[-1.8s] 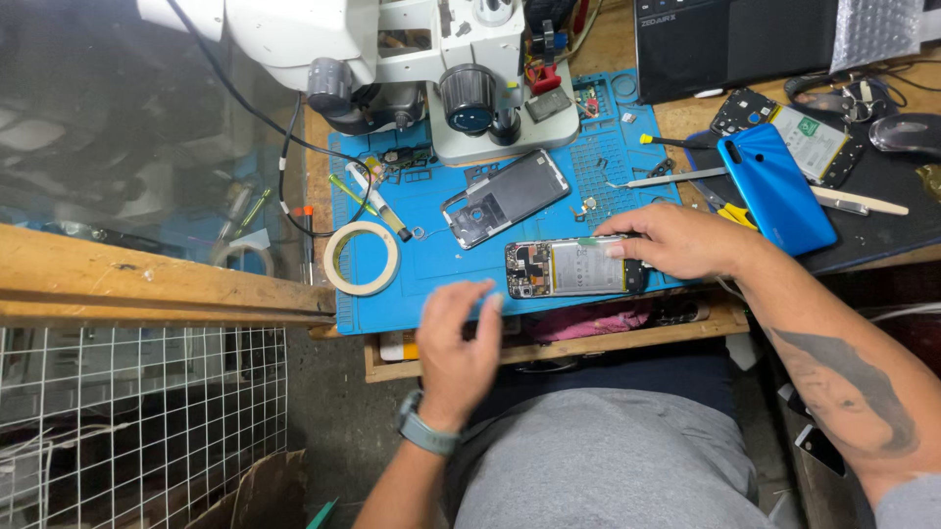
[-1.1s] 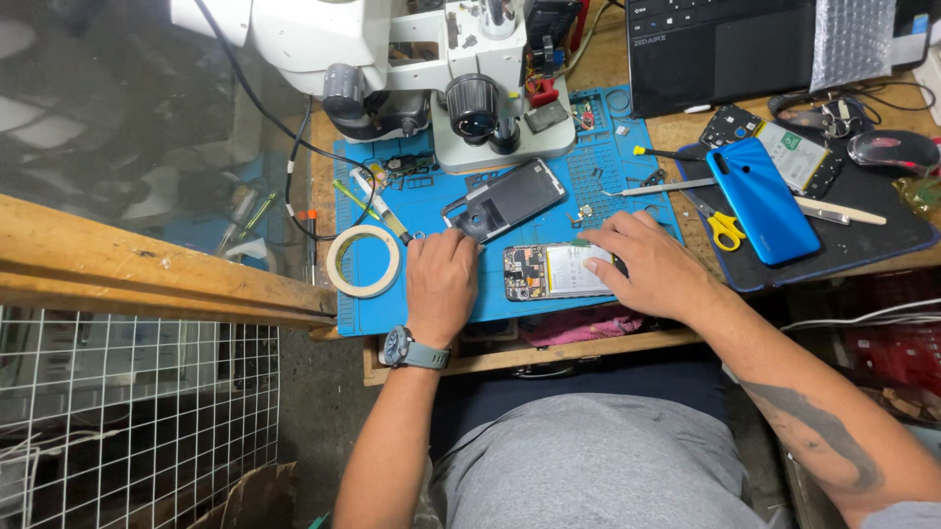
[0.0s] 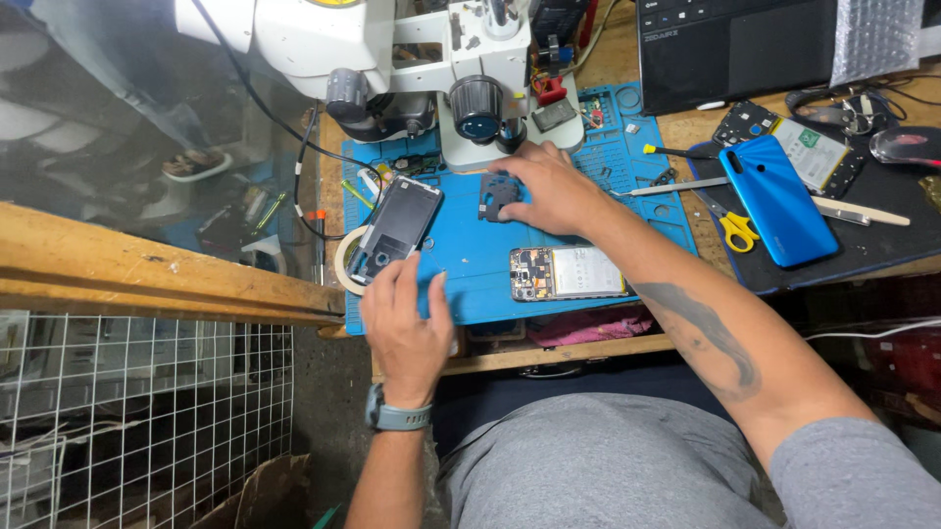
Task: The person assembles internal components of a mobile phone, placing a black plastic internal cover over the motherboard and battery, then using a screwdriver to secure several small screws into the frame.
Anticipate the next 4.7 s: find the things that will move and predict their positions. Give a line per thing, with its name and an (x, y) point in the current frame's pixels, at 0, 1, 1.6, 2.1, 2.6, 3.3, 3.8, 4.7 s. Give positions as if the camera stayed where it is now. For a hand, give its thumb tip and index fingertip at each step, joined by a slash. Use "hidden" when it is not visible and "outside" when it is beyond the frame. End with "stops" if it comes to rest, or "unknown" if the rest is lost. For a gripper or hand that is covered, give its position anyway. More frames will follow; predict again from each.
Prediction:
black plastic motherboard cover: (498, 197) (582, 280) (591, 253) (579, 274) (580, 271) (594, 231) (589, 249) (592, 261)
left hand: (438, 281)/(412, 255) (555, 267)/(561, 258) (518, 243)/(526, 246) (551, 258)/(555, 260) (558, 264)/(548, 258) (453, 251)/(443, 253) (478, 224)/(478, 210) (490, 177)/(429, 153)
right hand: (502, 217)/(491, 168) (588, 315)/(572, 264) (591, 287)/(593, 227) (582, 311)/(582, 245) (579, 306)/(584, 237) (593, 262)/(604, 201) (587, 281)/(591, 233) (589, 299)/(599, 246)

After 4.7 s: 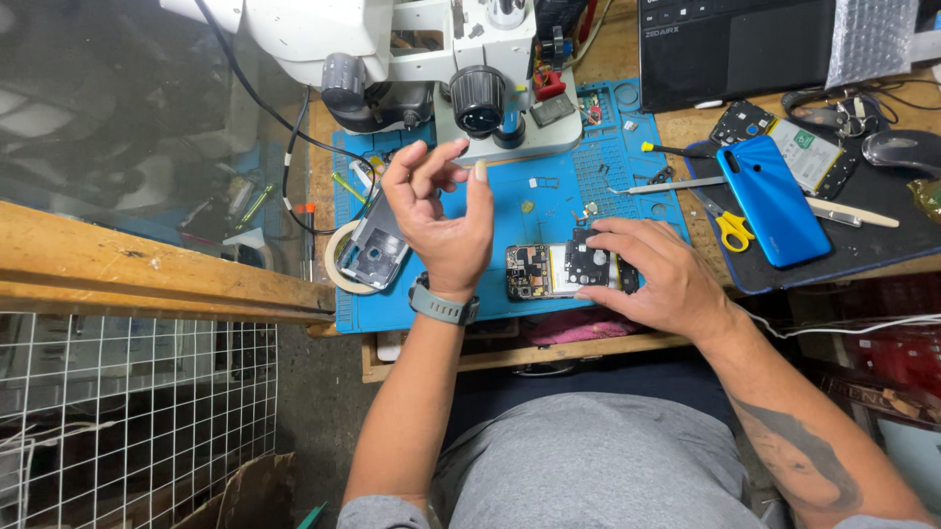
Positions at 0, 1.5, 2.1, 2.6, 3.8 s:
black plastic motherboard cover: (587, 259) (527, 276) stops
left hand: (484, 173)/(422, 146) (503, 305)/(490, 248) (508, 301)/(503, 268) (498, 300)/(505, 271) (519, 319)/(516, 262)
right hand: (583, 296)/(594, 244) (532, 313)/(524, 262) (530, 315)/(522, 263) (533, 299)/(525, 253) (540, 303)/(539, 236)

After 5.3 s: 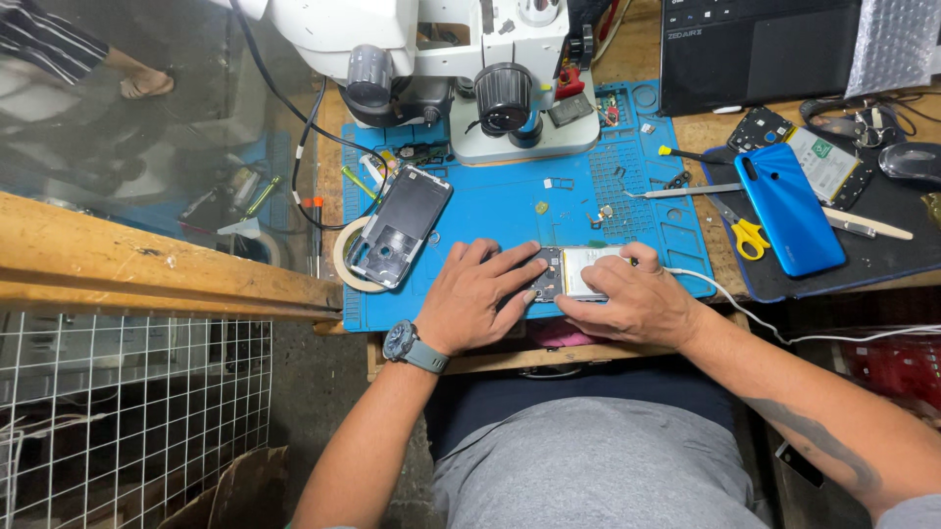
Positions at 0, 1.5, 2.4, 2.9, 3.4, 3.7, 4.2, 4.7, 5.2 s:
left hand: (523, 299)/(543, 263) (527, 295)/(546, 267) (534, 304)/(536, 251) (532, 305)/(534, 248) (529, 300)/(532, 248) (531, 303)/(533, 246) (534, 303)/(530, 244) (532, 304)/(530, 245) (511, 304)/(509, 234)
right hand: (577, 321)/(559, 305) (583, 321)/(564, 308) (575, 309)/(574, 232) (559, 303)/(542, 229) (557, 302)/(545, 249) (558, 304)/(546, 245) (562, 292)/(547, 242) (555, 269)/(542, 244) (561, 247)/(549, 228)

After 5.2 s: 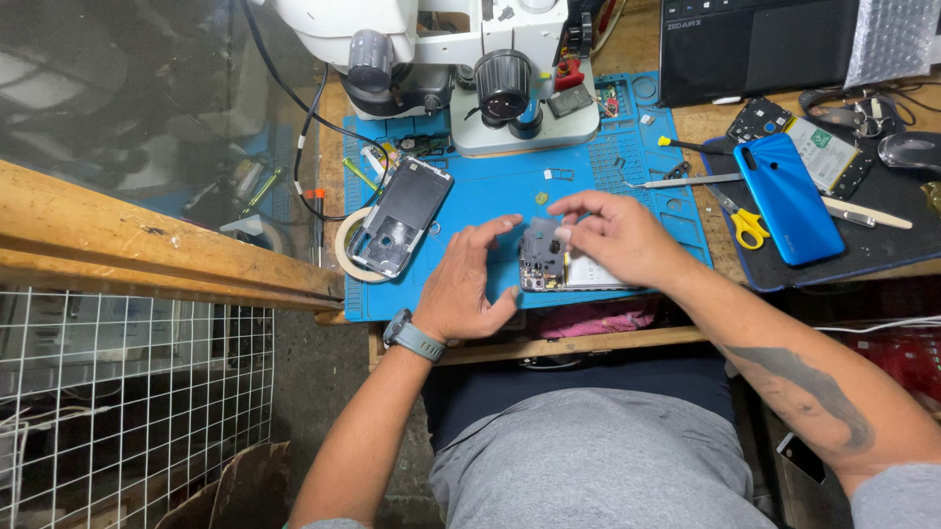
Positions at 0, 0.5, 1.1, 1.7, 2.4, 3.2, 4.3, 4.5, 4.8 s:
black plastic motherboard cover: (541, 247) (557, 240) (563, 247) (543, 265) stops
left hand: (512, 292)/(510, 220) (515, 293)/(518, 256) (521, 305)/(528, 266) (513, 294)/(523, 226) (524, 296)/(522, 230) (501, 287)/(515, 271) stops
right hand: (562, 235)/(550, 217) (578, 230)/(566, 211) (587, 235)/(574, 219) (563, 250)/(548, 238) (551, 300)/(537, 242) (553, 299)/(537, 256) (558, 303)/(538, 261) stops

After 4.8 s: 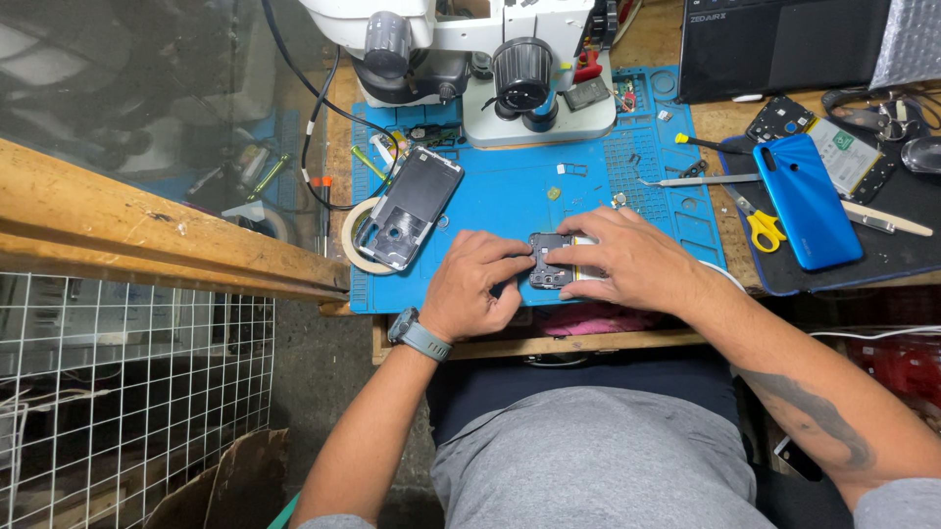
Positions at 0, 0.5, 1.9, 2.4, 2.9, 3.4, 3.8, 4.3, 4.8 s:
left hand: (509, 285)/(528, 265) (523, 286)/(530, 266) (533, 287)/(542, 256) (540, 284)/(542, 255) (534, 281)/(541, 257) (548, 286)/(541, 258) (536, 276)/(560, 247) (531, 302)/(556, 247) (541, 288)/(559, 235)
right hand: (568, 299)/(551, 258) (566, 299)/(550, 265) (572, 283)/(567, 240) (587, 301)/(570, 282) (584, 305)/(567, 288) (582, 295)/(584, 282) (585, 300)/(575, 282) stops

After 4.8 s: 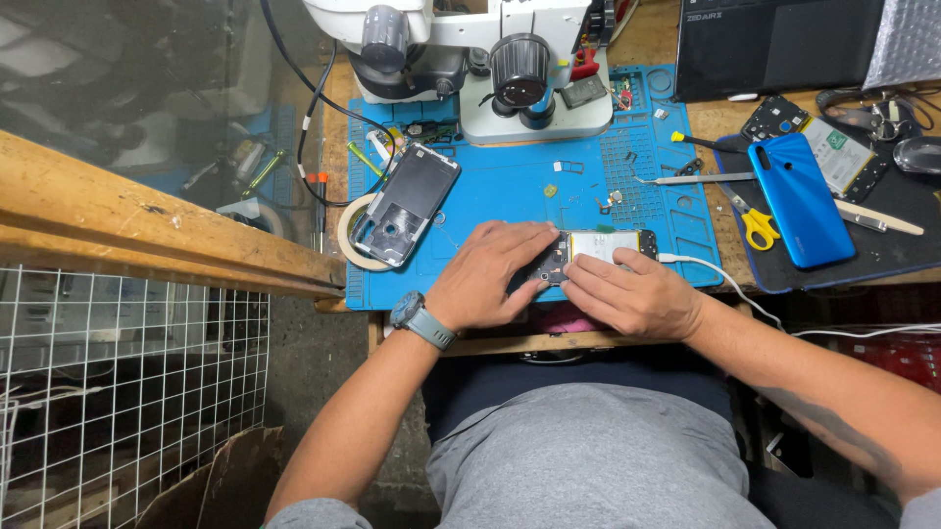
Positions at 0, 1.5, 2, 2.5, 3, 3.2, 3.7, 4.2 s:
left hand: (537, 285)/(555, 232) (537, 289)/(537, 267) (538, 288)/(563, 267) (534, 287)/(562, 266) (534, 287)/(560, 267) (534, 287)/(560, 267) (539, 289)/(542, 226) (537, 286)/(527, 222)
right hand: (586, 301)/(568, 282) (585, 302)/(572, 283) (586, 296)/(579, 280) (587, 295)/(577, 280) (586, 299)/(576, 281) (586, 300)/(575, 281) (573, 292)/(572, 223) (561, 287)/(548, 214)

